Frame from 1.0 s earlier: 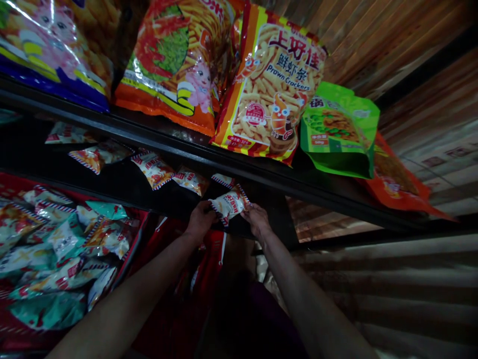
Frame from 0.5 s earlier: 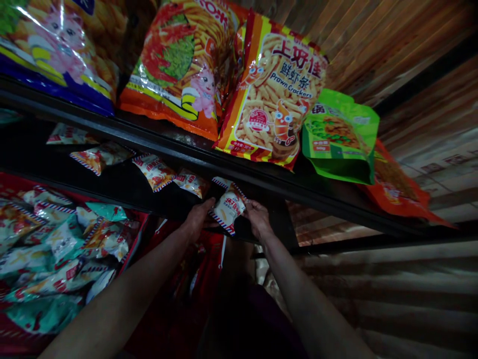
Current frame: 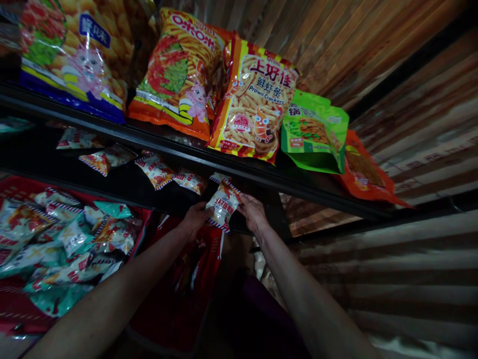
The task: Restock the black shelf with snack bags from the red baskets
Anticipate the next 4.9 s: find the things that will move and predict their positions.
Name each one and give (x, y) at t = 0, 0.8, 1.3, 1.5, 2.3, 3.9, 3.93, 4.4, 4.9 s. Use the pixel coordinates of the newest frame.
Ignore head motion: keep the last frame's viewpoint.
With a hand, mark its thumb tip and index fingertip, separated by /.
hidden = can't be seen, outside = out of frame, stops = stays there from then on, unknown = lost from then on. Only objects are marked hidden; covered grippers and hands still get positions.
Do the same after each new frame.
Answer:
small white and orange snack packet with striped ends: (223, 204) (225, 204) (222, 203) (223, 206) (221, 200) (213, 210) (214, 210) (208, 209) (201, 202)
left hand: (217, 208)/(216, 208) (219, 212)/(216, 207) (216, 203)/(215, 200) (215, 203)/(213, 200) (212, 198)/(207, 198) unknown
right hand: (239, 193)/(240, 196) (241, 192)/(244, 196) (238, 203)/(240, 203) (240, 201)/(239, 200) (231, 206)/(233, 203) (224, 224)/(227, 223) (224, 225)/(227, 224) (225, 216)/(226, 217) (212, 178)/(212, 178)

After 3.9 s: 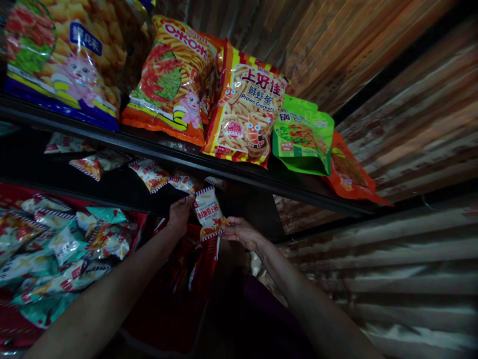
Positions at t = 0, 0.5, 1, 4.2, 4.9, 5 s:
small white and orange snack packet with striped ends: (210, 212) (204, 211) (198, 204) (200, 208) (229, 225) (236, 223)
left hand: (195, 196)/(195, 201) (206, 204)/(203, 203) (197, 196)/(195, 194) (200, 198)/(198, 199) (231, 218)/(229, 217) (238, 220)/(236, 218)
right hand: (220, 226)/(223, 225) (221, 218)/(222, 218) (208, 180)/(207, 180) (229, 192)/(226, 187) (242, 235)/(234, 228) (247, 231)/(239, 226)

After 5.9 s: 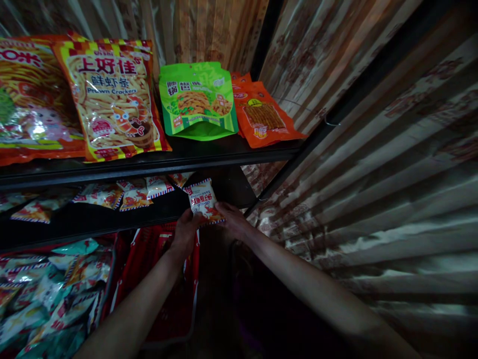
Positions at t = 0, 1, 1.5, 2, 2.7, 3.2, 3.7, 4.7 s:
small white and orange snack packet with striped ends: (204, 201) (209, 199) (212, 194) (201, 197) (202, 199) (200, 202) (206, 197) (205, 188)
left hand: (204, 212)/(201, 207) (204, 219)/(202, 215) (201, 209)/(197, 200) (194, 193)/(200, 191) (188, 188)/(193, 186) (183, 192)/(183, 191) (191, 185)/(191, 186) (200, 197)/(199, 196)

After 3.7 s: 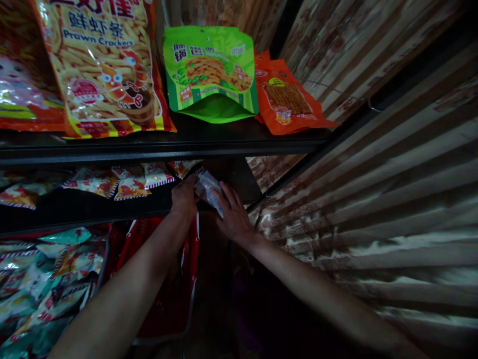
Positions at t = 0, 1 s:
small white and orange snack packet with striped ends: (210, 190) (210, 180)
left hand: (194, 177)/(194, 178) (203, 191)/(202, 189)
right hand: (212, 214)/(211, 189) (216, 183)/(219, 182)

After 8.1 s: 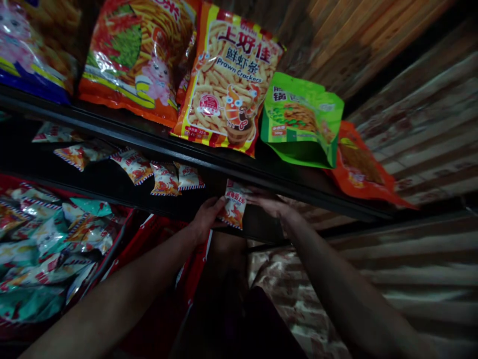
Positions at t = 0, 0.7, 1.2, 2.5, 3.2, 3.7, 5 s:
small white and orange snack packet with striped ends: (235, 204) (210, 213) (206, 207) (211, 215) (216, 212) (222, 228) (219, 208)
left hand: (224, 200)/(222, 200) (206, 207)/(207, 206) (197, 192)/(195, 197) (205, 207)/(207, 207) (216, 225)/(214, 217) (213, 241)/(216, 229) (212, 228)/(215, 214)

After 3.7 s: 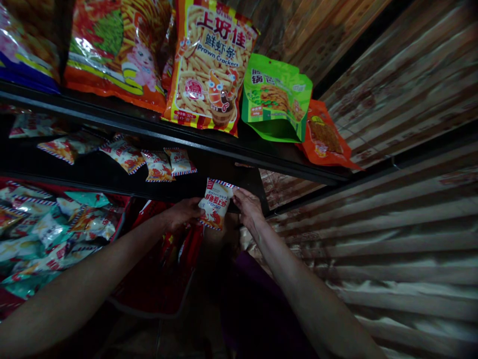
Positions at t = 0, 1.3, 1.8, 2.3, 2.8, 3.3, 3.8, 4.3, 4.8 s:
small white and orange snack packet with striped ends: (216, 203) (212, 187) (205, 185) (221, 179) (217, 194) (198, 194) (202, 197) (202, 197) (194, 202)
left hand: (209, 213)/(210, 205) (206, 204)/(208, 193) (205, 194)/(205, 189) (211, 191)/(215, 183) unknown
right hand: (232, 188)/(234, 189) (217, 206)/(218, 196) (213, 205)/(219, 188) (220, 192)/(219, 186) (225, 212)/(221, 204) (215, 206)/(209, 206) (214, 217)/(214, 215) (212, 219)/(211, 216) (210, 218)/(209, 219)

